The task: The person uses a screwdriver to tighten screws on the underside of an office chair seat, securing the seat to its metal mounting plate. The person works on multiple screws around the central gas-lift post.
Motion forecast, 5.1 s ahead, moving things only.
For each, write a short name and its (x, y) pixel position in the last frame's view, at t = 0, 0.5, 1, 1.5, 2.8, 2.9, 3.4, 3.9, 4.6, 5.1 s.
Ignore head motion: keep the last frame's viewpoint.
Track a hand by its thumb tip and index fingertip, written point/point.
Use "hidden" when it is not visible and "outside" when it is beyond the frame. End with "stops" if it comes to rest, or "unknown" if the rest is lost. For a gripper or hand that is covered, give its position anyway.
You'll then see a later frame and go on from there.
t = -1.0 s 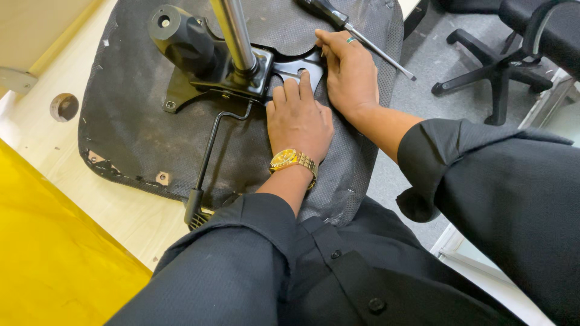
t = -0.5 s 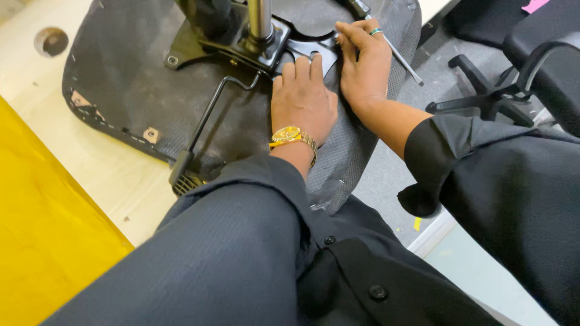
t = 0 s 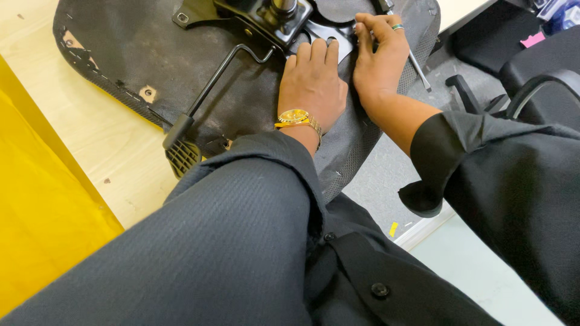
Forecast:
small silver screw: (354, 29) (354, 33) (361, 36) (357, 66) (423, 156) (426, 155) (439, 149) (453, 144) (475, 107) (458, 27)
left hand: (339, 80)/(334, 44) (339, 82)/(332, 45) (340, 81)/(335, 47) (340, 86)/(331, 41) (378, 175)/(349, 128) (385, 172)/(350, 130) (419, 160)/(391, 126) (457, 143)/(440, 132) (465, 109)/(464, 106) (446, 32)/(444, 30)
right hand: (362, 24)/(360, 17) (359, 27)/(360, 20) (368, 31)/(368, 23) (367, 60)/(362, 54) (422, 142)/(410, 142) (423, 140)/(409, 141) (415, 147)/(400, 148) (462, 131)/(447, 134) (485, 90)/(472, 100) (463, 5)/(448, 20)

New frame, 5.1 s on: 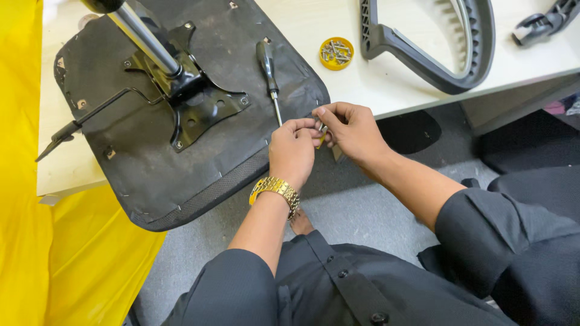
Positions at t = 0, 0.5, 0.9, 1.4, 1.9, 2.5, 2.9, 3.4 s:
small silver screw: (322, 128) (302, 83) (323, 58) (341, 54) hidden hidden hidden hidden
black-handled screwdriver: (274, 96) (274, 96) (274, 96) (274, 96) (274, 96) (274, 96) (259, 81) (262, 83)
left hand: (304, 127)/(313, 125) (290, 89)/(298, 86) (300, 71)/(306, 68) (331, 67)/(322, 67) (307, 71)/(322, 86) (289, 97)/(296, 117) (288, 92)/(288, 109) (271, 93)/(271, 109)
right hand: (318, 109)/(313, 118) (304, 72)/(295, 84) (317, 61)/(313, 60) (337, 58)/(329, 57) (321, 49)/(318, 38) (301, 42)/(294, 40) (283, 64)/(258, 64) (279, 73)/(265, 74)

